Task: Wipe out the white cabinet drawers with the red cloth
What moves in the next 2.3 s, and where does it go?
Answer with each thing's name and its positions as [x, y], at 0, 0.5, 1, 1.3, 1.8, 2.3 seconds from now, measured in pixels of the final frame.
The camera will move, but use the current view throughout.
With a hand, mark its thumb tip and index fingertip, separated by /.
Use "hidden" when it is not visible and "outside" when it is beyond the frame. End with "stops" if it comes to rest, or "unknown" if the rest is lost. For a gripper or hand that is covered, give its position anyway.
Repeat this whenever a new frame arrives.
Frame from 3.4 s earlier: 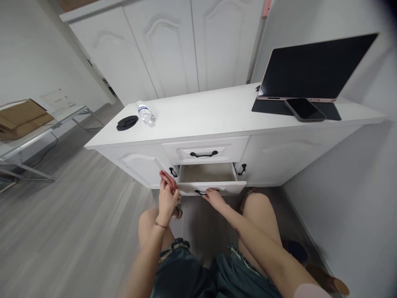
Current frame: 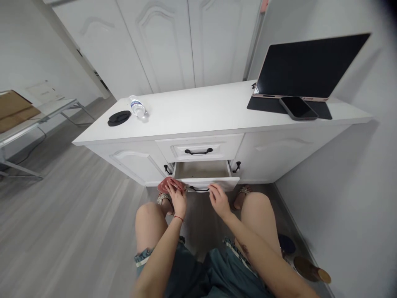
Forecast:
red cloth with white lettering: [171, 186] [184, 190] [204, 188] [218, 186] [212, 183] [193, 181]
left hand: [184, 189]/[181, 184] [191, 191]/[191, 191] unknown
right hand: [212, 193]/[207, 187] [227, 184]/[220, 178] [227, 185]/[220, 177] [224, 182]/[222, 177] stops

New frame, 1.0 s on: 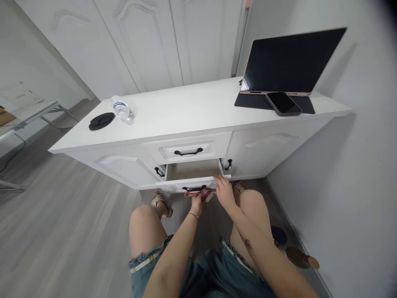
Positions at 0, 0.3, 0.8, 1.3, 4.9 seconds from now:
red cloth with white lettering: [196, 189] [210, 186] [204, 184] [185, 183] hidden
white drawer with black handle: [194, 185] [194, 185] [192, 185] [193, 186] [178, 182]
right hand: [219, 184]/[212, 177] [216, 181]/[213, 177] [217, 179]/[215, 175] [215, 180]/[214, 177] [196, 222]/[192, 214]

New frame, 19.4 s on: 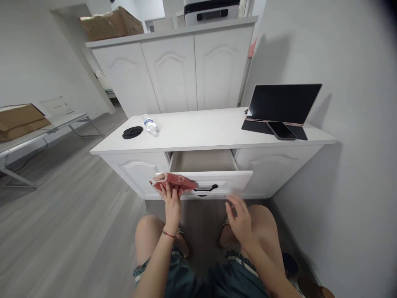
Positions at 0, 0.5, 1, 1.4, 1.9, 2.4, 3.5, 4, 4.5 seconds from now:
red cloth with white lettering: [174, 183] [187, 193] [218, 193] [224, 189] [197, 187] [169, 188] hidden [191, 232] [189, 247]
white drawer with black handle: [203, 184] [203, 183] [202, 184] [203, 183] [202, 184] [202, 183] [202, 167] [202, 162] [202, 162]
left hand: [177, 194]/[179, 186] [197, 198]/[195, 191] [229, 197]/[228, 191] [225, 185]/[226, 180] [183, 184]/[184, 178] [153, 189]/[154, 180] unknown
right hand: [228, 206]/[225, 198] [238, 178]/[235, 170] [241, 178]/[234, 170] [240, 178]/[234, 169] [237, 179]/[234, 170] [236, 179]/[234, 170] [203, 172]/[201, 171] [203, 164]/[201, 164] [208, 184]/[203, 178]

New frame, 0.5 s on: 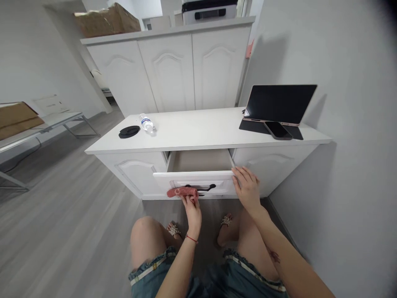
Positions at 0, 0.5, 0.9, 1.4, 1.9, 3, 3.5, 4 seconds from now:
red cloth with white lettering: [184, 193] [215, 192] [221, 188] [194, 187] [166, 188] hidden [188, 232] [186, 248]
white drawer with black handle: [200, 183] [199, 183] [200, 183] [199, 183] [200, 183] [200, 167] [200, 162] [200, 162]
left hand: [195, 198]/[192, 191] [226, 196]/[225, 190] [222, 184]/[223, 180] [180, 184]/[181, 177] [149, 189]/[151, 180] unknown
right hand: [235, 177]/[232, 169] [238, 178]/[231, 169] [237, 178]/[231, 169] [234, 179]/[231, 169] [233, 179]/[231, 169] [200, 172]/[198, 171] [200, 164]/[198, 163] [205, 184]/[200, 178]

